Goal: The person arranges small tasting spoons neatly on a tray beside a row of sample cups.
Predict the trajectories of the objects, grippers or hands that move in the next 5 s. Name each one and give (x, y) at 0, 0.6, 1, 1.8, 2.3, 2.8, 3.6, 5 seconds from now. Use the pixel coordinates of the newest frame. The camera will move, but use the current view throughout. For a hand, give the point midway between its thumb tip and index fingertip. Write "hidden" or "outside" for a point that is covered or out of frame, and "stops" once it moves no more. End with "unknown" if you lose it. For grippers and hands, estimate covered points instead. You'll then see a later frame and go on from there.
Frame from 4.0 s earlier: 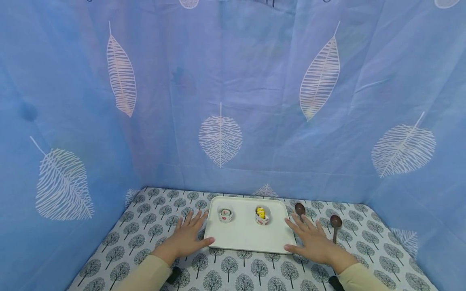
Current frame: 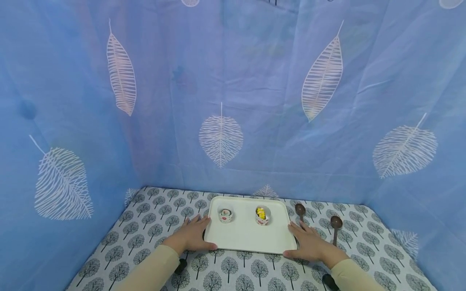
right hand: (291, 238) (291, 238) (291, 236) (298, 228) (299, 224) (301, 222) (306, 215) (307, 218)

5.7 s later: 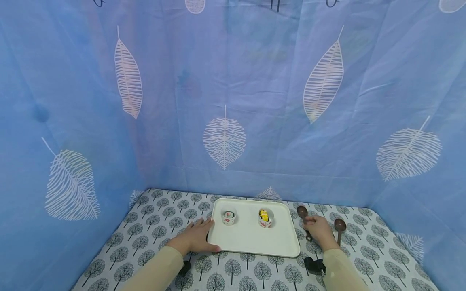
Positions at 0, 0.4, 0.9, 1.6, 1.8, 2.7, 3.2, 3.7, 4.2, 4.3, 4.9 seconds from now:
brown measuring spoon: (305, 222) (305, 223) (306, 225) (308, 227) (308, 227) (309, 224) (309, 222) (308, 221) (302, 220) (300, 220) (294, 219)
right hand: (311, 223) (311, 224) (312, 226) (313, 227) (313, 227) (315, 224) (315, 222) (314, 220) (309, 220) (306, 220) (300, 219)

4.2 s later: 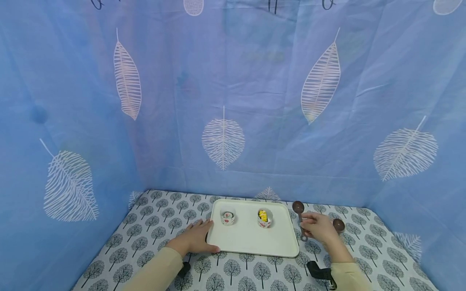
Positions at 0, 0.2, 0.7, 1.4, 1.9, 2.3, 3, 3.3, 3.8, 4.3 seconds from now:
brown measuring spoon: (301, 220) (298, 220) (293, 219) (284, 219) (278, 218) (273, 217) (265, 216) (262, 217) (258, 218) (255, 220)
right hand: (307, 220) (305, 220) (299, 219) (290, 218) (284, 218) (279, 216) (271, 216) (268, 217) (263, 217) (260, 219)

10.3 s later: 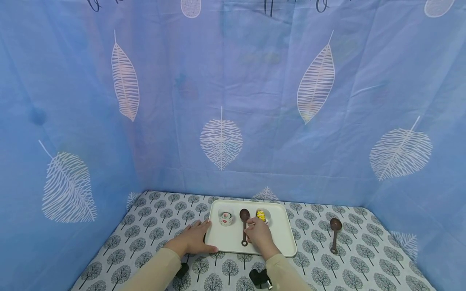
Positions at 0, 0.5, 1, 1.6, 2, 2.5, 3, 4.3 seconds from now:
right hand: (251, 227) (252, 225) (256, 223) (264, 220) (271, 219) (281, 218) (288, 217) (313, 221)

